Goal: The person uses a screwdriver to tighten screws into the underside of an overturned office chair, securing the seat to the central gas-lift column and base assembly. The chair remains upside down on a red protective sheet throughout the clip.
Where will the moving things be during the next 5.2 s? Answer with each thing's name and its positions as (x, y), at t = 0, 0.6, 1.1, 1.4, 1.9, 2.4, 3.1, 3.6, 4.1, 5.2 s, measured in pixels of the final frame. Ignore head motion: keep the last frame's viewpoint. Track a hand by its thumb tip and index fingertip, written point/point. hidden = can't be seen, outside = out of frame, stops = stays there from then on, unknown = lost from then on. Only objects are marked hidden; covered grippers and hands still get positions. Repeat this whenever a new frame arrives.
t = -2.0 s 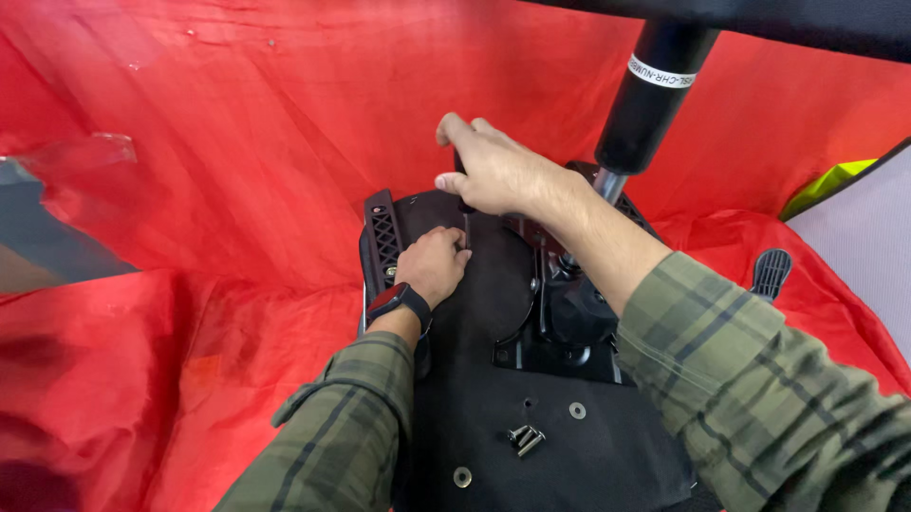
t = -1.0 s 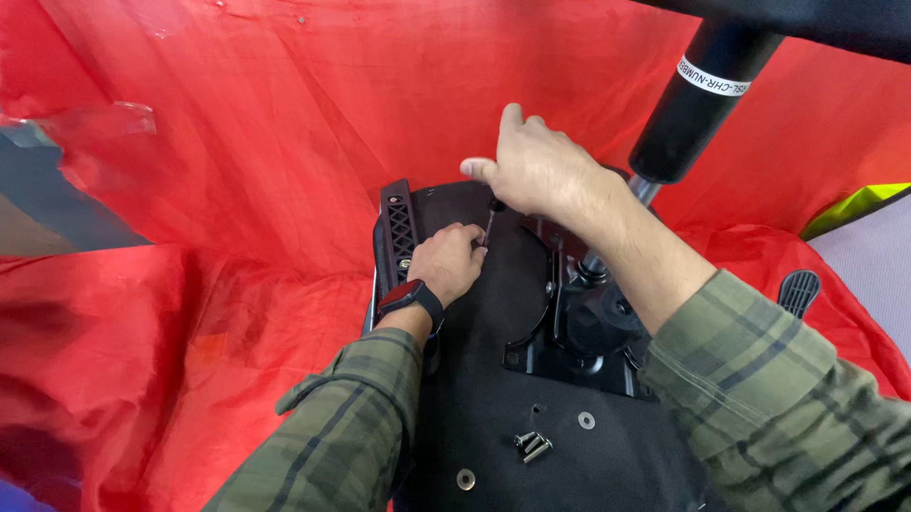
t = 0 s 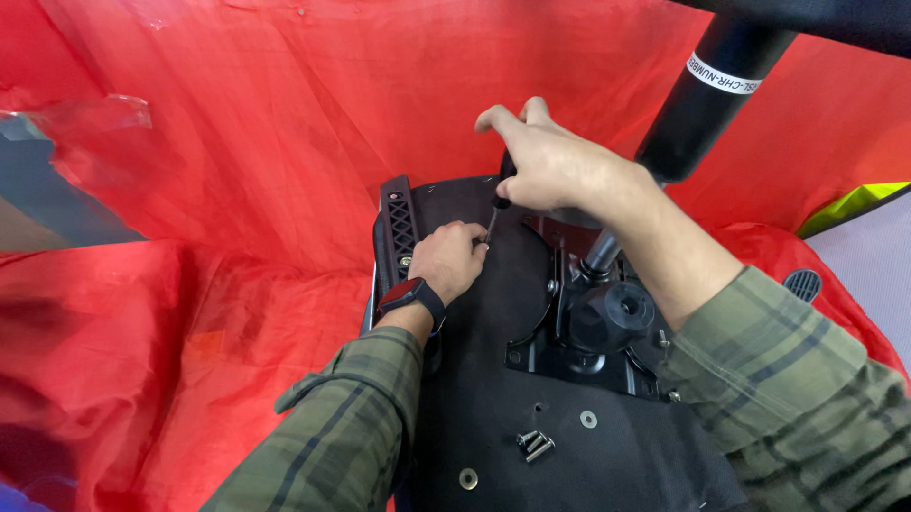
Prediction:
right hand: (508, 187)/(497, 131) (503, 156)/(525, 133) (520, 185)/(487, 159) (526, 179)/(499, 161) (490, 164)/(542, 92) (496, 162)/(499, 140) (509, 176)/(496, 152) (512, 174)/(553, 125) (511, 169)/(511, 146) (509, 181)/(502, 136)

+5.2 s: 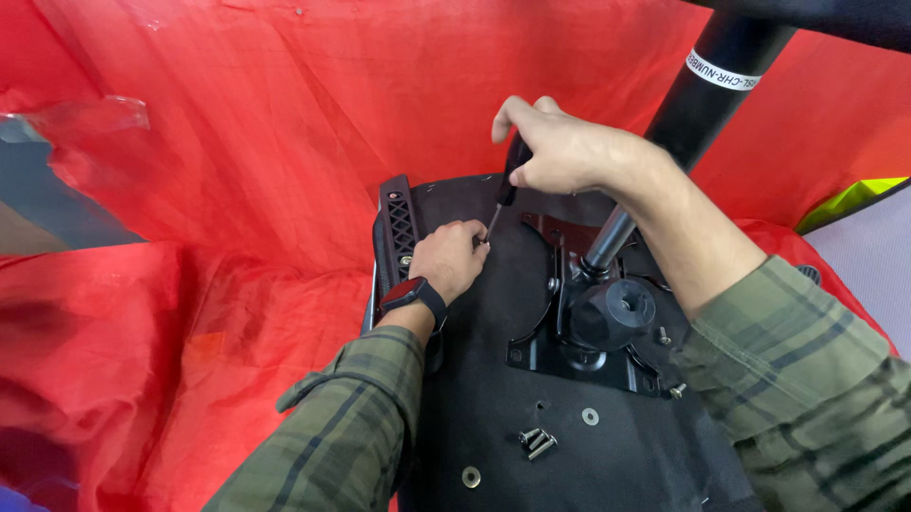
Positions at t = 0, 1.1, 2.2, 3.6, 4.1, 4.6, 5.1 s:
right hand: (507, 177)/(500, 133) (498, 173)/(519, 112) (514, 185)/(500, 160) (507, 116)/(521, 120) (523, 113)/(538, 120) (551, 102)/(541, 112) (535, 113)/(509, 116)

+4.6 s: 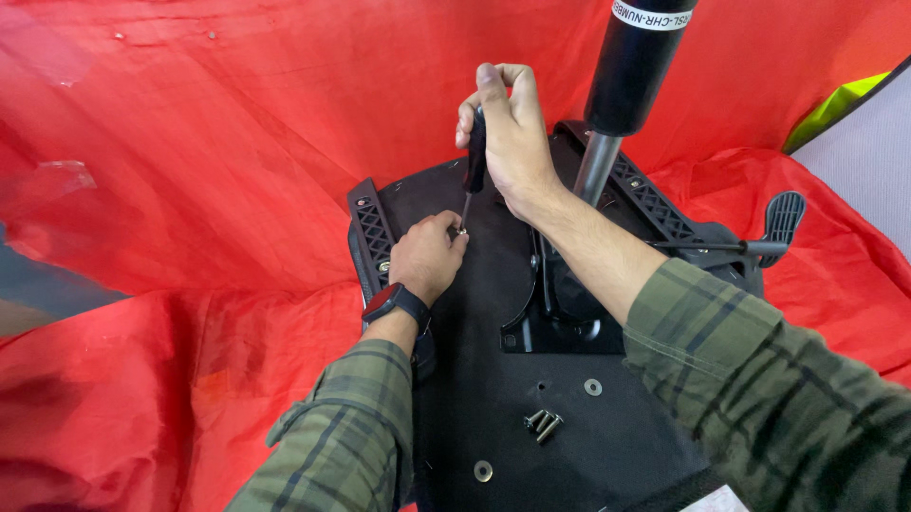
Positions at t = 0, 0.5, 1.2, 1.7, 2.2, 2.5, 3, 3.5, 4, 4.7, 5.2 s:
right hand: (485, 72)/(479, 84) (470, 87)/(445, 96) (477, 79)/(447, 90) (473, 84)/(440, 107) (451, 93)/(445, 98) (483, 78)/(455, 93) (467, 95)/(438, 90) (456, 93)/(471, 96) (477, 80)/(453, 88) (488, 79)/(455, 101) (451, 98)/(445, 103)

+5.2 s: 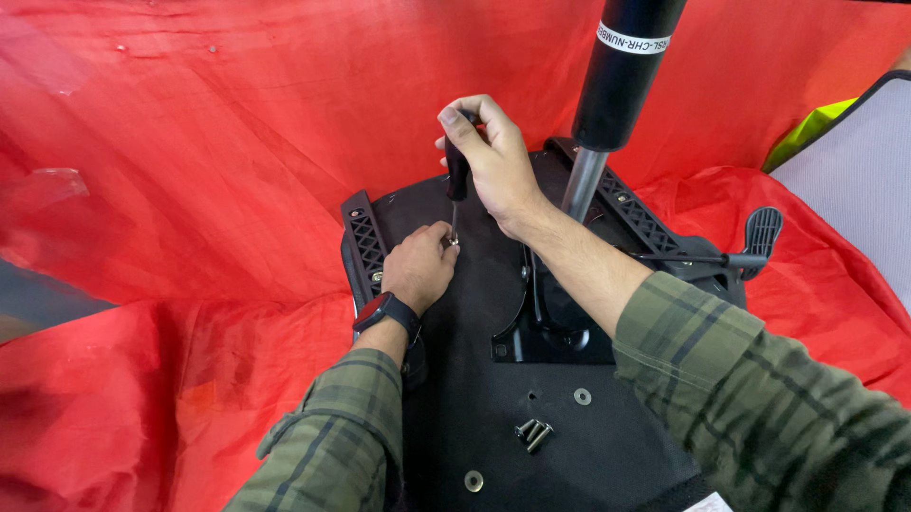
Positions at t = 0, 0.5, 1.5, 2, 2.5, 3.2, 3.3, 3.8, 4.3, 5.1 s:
right hand: (447, 112)/(442, 117) (463, 101)/(451, 118) (467, 98)/(448, 118) (461, 98)/(450, 103) (456, 102)/(446, 108) (471, 99)/(474, 101) (464, 102)/(473, 104) (465, 92)/(458, 104) (485, 90)/(450, 101) (472, 100)/(447, 99)

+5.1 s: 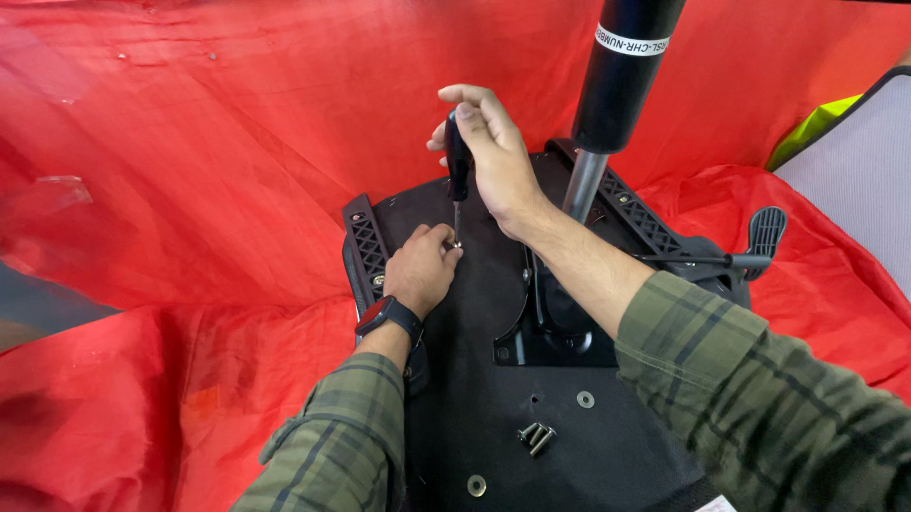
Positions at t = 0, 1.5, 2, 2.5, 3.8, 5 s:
black-handled screwdriver: (457, 171) (456, 166) (450, 162) (479, 146) (658, 256) outside
silver screw: (455, 246) (454, 243) (451, 244) (441, 237) (465, 293) (459, 293)
left hand: (458, 251)/(453, 240) (461, 250)/(448, 246) (464, 247)/(444, 249) (449, 237)/(437, 235) (469, 306)/(474, 279) (519, 352)/(481, 312)
right hand: (468, 107)/(444, 105) (449, 113)/(444, 96) (435, 138)/(439, 93) (475, 124)/(497, 66) (711, 198)/(772, 163) outside

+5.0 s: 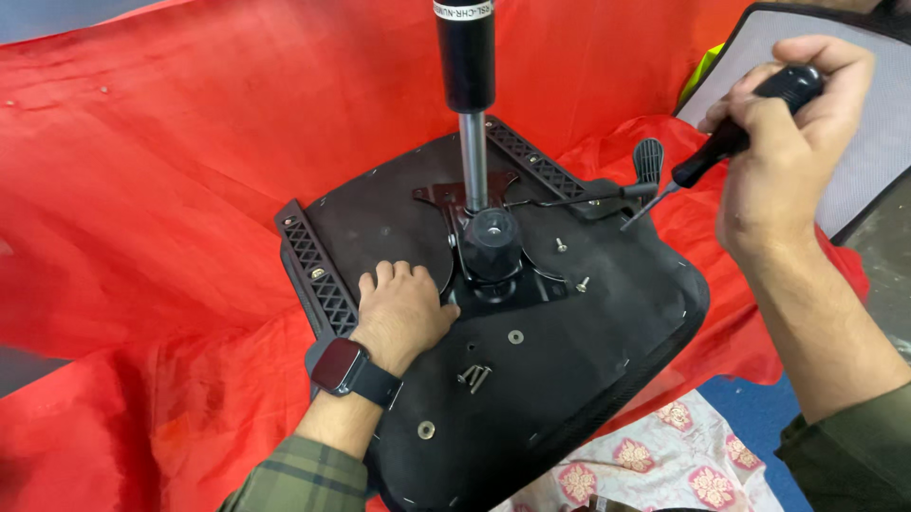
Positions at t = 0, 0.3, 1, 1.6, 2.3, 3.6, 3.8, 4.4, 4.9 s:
black-handled screwdriver: (719, 145) (657, 159) (616, 166) (407, 302) (304, 310) (288, 301) (280, 300) (312, 295) (309, 293)
black office chair seat with gas-lift column: (484, 284) (484, 284) (484, 284) (484, 284) (499, 290) (502, 296) stops
left hand: (453, 314)/(417, 285) (489, 318)/(443, 296) (560, 345)/(510, 331) (334, 344)/(323, 345) (343, 329)/(310, 326) (343, 333)/(312, 328) stops
right hand: (750, 105)/(788, 68) (664, 138)/(701, 85) (613, 150)/(662, 73) (394, 294)/(398, 252) (292, 311)/(289, 276) (266, 314)/(263, 268) (253, 305)/(250, 271) (283, 292)/(296, 258) (280, 295)/(290, 263)

